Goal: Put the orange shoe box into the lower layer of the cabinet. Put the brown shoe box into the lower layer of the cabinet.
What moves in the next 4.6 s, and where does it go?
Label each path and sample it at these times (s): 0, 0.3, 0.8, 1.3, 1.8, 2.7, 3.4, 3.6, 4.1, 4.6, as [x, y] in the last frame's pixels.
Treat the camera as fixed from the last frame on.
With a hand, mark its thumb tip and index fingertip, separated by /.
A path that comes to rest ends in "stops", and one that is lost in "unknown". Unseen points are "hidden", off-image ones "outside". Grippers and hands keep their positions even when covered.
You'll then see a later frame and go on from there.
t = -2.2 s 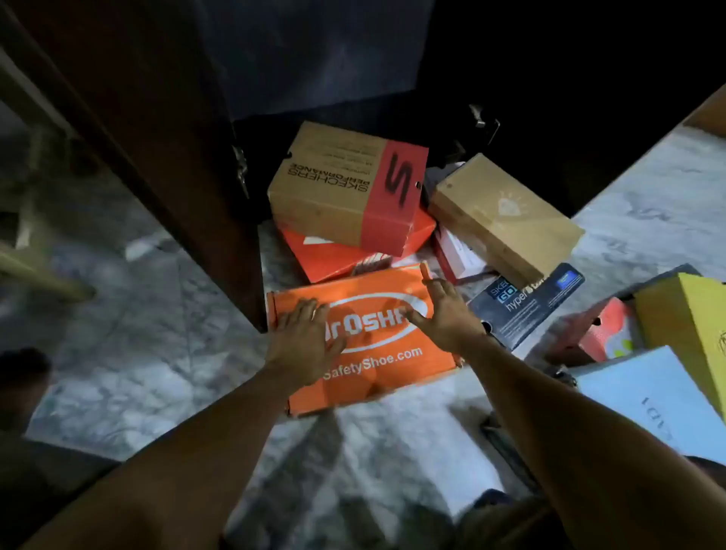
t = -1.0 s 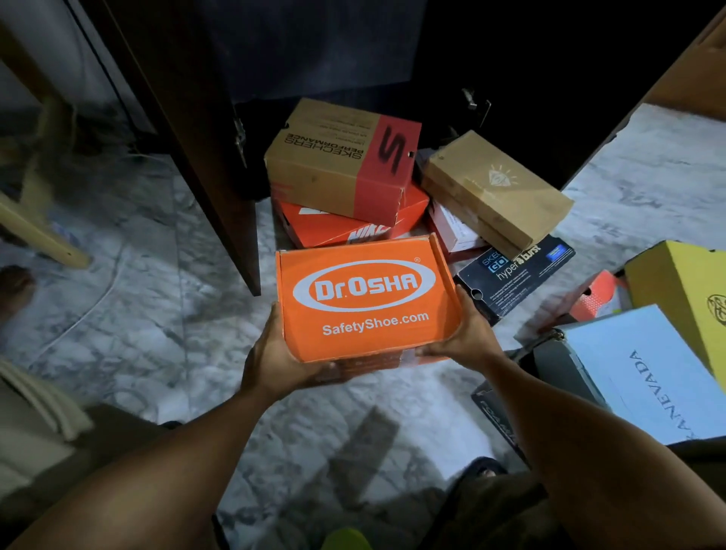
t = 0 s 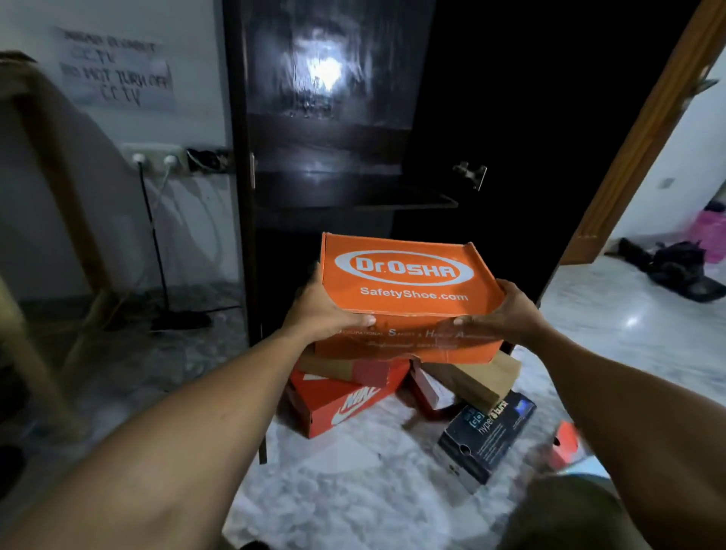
orange Dr. Osha shoe box: [406, 295] [381, 271] [381, 246] [381, 253] [354, 272] [331, 287] [314, 276] [316, 274] [336, 278] [336, 278]
brown Skechers shoe box with red stripe: [346, 369] [346, 369] [346, 369] [346, 369] [346, 369] [346, 369] [346, 369] [346, 369] [346, 369] [362, 399]
left hand: [377, 320]/[336, 268] [359, 295]/[326, 256] [356, 276]/[325, 236] [351, 282]/[331, 244] [331, 304]/[303, 270] [309, 311]/[284, 293] [297, 306]/[270, 292] [300, 308]/[268, 291] [335, 343]/[299, 322] [358, 410]/[315, 365]
right hand: [457, 321]/[492, 284] [415, 297]/[441, 265] [405, 276]/[434, 244] [400, 284]/[427, 256] [383, 301]/[398, 272] [362, 303]/[375, 288] [345, 298]/[352, 283] [346, 292]/[352, 281] [391, 339]/[391, 318] [413, 397]/[415, 346]

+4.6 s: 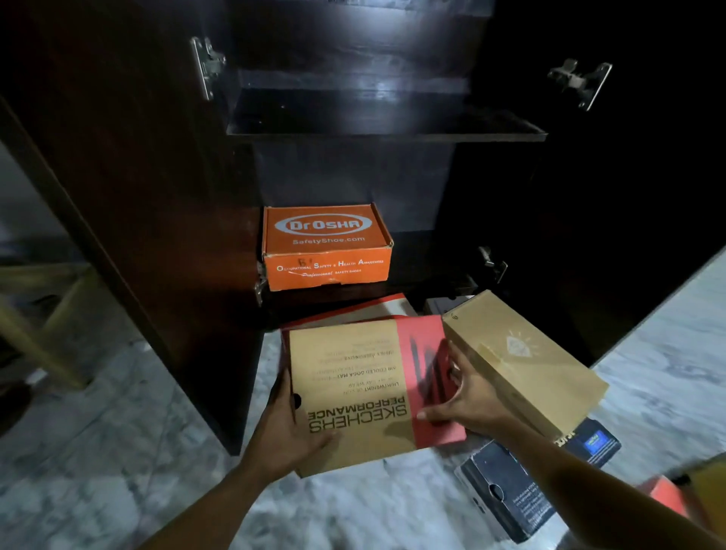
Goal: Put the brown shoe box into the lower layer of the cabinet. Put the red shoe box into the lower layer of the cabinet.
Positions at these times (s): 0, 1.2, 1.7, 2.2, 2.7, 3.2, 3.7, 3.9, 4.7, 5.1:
brown Skechers shoe box with red stripe: [372, 391] [365, 333] [349, 214] [335, 220] [324, 209] stops
red Nike shoe box: [363, 310] [363, 310] [363, 310] [363, 310] [363, 310] [363, 310] [354, 341] [355, 345] [355, 300] [378, 235]
left hand: [340, 430]/[296, 356] [342, 390]/[300, 323] [331, 247]/[293, 211] [317, 234]/[273, 218] [302, 231]/[265, 214] [317, 261]/[281, 238] [337, 390]/[305, 346] [332, 397]/[304, 353] [327, 340]/[290, 309] [343, 263]/[297, 232]
right hand: [423, 421]/[443, 344] [411, 386]/[432, 319] [393, 239]/[402, 199] [369, 230]/[390, 215] [359, 227]/[381, 210] [379, 252]/[392, 238] [394, 356]/[418, 330] [400, 364]/[428, 334] [406, 330]/[427, 285] [428, 266]/[456, 227]

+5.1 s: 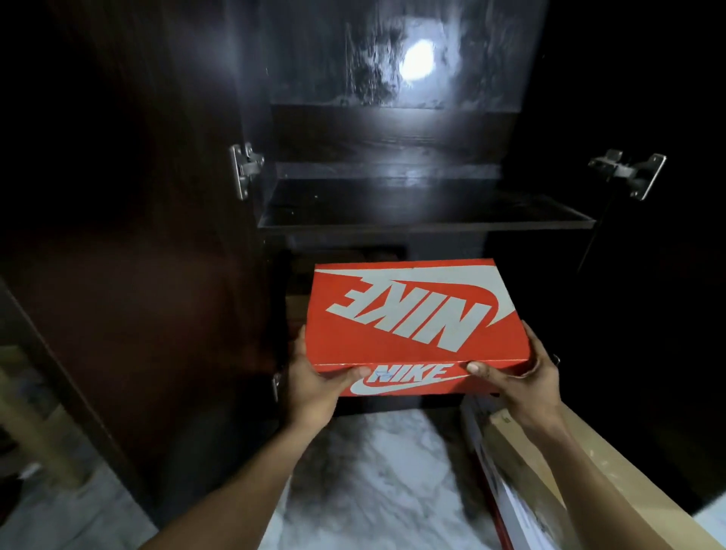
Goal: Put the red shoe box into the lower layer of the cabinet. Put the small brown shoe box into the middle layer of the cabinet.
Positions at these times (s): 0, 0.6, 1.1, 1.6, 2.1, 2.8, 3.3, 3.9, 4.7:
red Nike shoe box: [411, 325] [382, 281] [357, 266] stops
small brown shoe box with diamond logo: [590, 482] [590, 482] [590, 482] [590, 482] [590, 482] [586, 486] [602, 392] [549, 204] [520, 198]
left hand: [372, 367]/[322, 326] [342, 291]/[289, 267] [332, 287]/[291, 260] [352, 287]/[309, 259] [507, 345]/[461, 269] [543, 491]/[504, 400] [543, 420]/[510, 324] [496, 194]/[473, 149] [550, 198]/[496, 155]
right hand: [472, 372]/[502, 324] [427, 290]/[463, 270] [394, 272]/[427, 259] [414, 286]/[441, 265] [640, 356]/[693, 326] outside/[689, 549] [666, 489]/outside [588, 209]/[709, 170] [561, 192]/[610, 192]

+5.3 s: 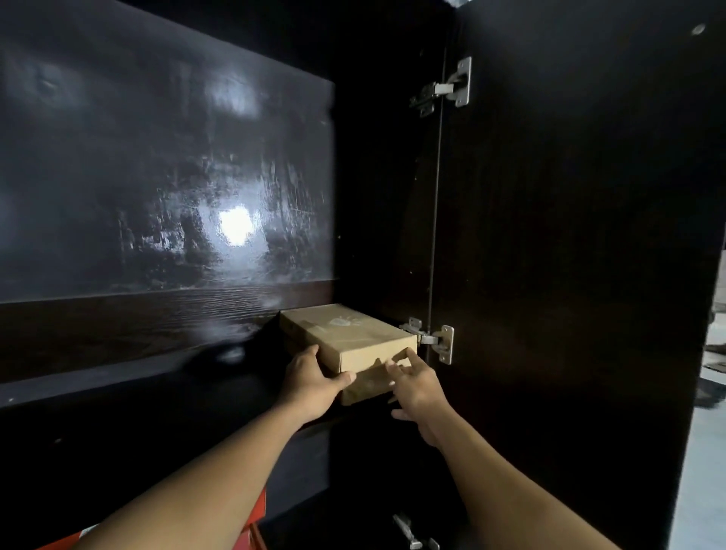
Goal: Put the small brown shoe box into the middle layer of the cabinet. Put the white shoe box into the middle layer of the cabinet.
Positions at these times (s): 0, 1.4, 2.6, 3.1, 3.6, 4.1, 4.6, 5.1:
small brown shoe box with diamond logo: [348, 344] [376, 379] stops
white and red Skechers shoe box: hidden outside outside [466, 416] [405, 331] [389, 320] [366, 304] [358, 302]
left hand: [354, 372]/[314, 343] outside outside [426, 505]/[338, 388] [340, 319]/[296, 286] [350, 298]/[321, 281] [385, 308]/[351, 287] [364, 300]/[346, 287]
right hand: [389, 360]/[409, 346] outside outside outside/[710, 451] [466, 351]/[532, 305] [441, 323]/[467, 302] [394, 299]/[433, 290] [398, 306]/[417, 287]

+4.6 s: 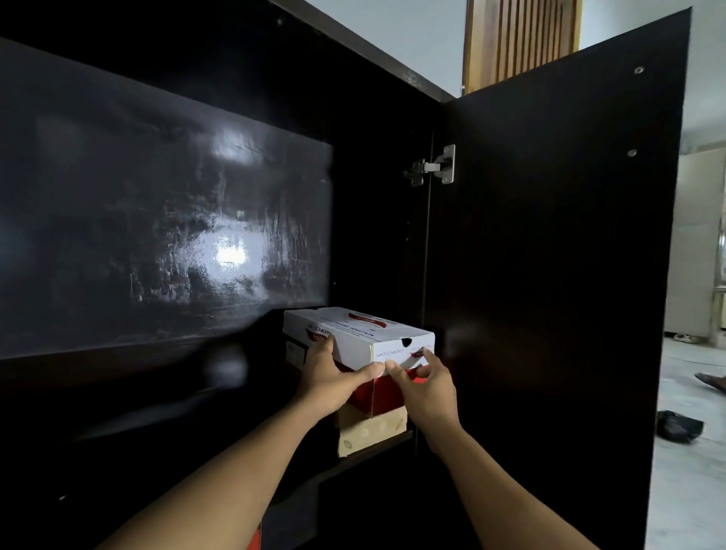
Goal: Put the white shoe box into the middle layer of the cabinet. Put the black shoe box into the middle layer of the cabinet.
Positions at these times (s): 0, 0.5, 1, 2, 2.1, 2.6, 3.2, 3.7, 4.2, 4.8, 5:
white and red Skechers shoe box: [361, 352] [352, 350] [373, 366] stops
black Skechers GoWalk shoe box: hidden hidden hidden outside outside outside outside [479, 464] [421, 306] [374, 296] [367, 297]
left hand: [381, 365]/[349, 341] [361, 355]/[343, 340] [404, 415]/[382, 383] outside outside outside outside [406, 435]/[342, 371] [379, 277]/[332, 260] [378, 317]/[340, 277] [369, 313]/[336, 275]
right hand: [388, 357]/[424, 345] [392, 359]/[409, 341] [468, 422]/[482, 396] outside outside outside outside [574, 513]/[637, 438] [460, 294]/[507, 278] [408, 301]/[422, 283] [398, 305]/[404, 289]

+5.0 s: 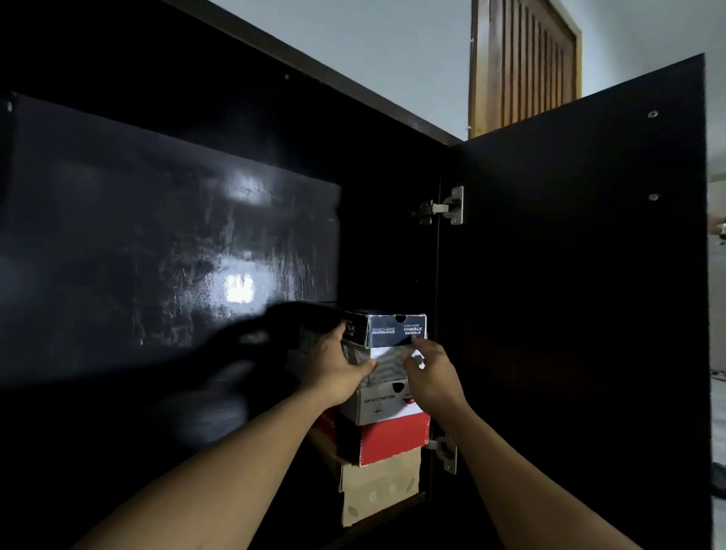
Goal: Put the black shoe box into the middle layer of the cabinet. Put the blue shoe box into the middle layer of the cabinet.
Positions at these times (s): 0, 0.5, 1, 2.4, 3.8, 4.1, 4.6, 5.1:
light blue Veranevada shoe box: hidden hidden hidden hidden outside outside outside [115, 535]
left hand: [376, 361]/[342, 319] [376, 358]/[344, 322] [441, 404]/[396, 357] unknown
right hand: [407, 353]/[414, 334] [415, 363]/[410, 346] [520, 403]/[525, 379] unknown

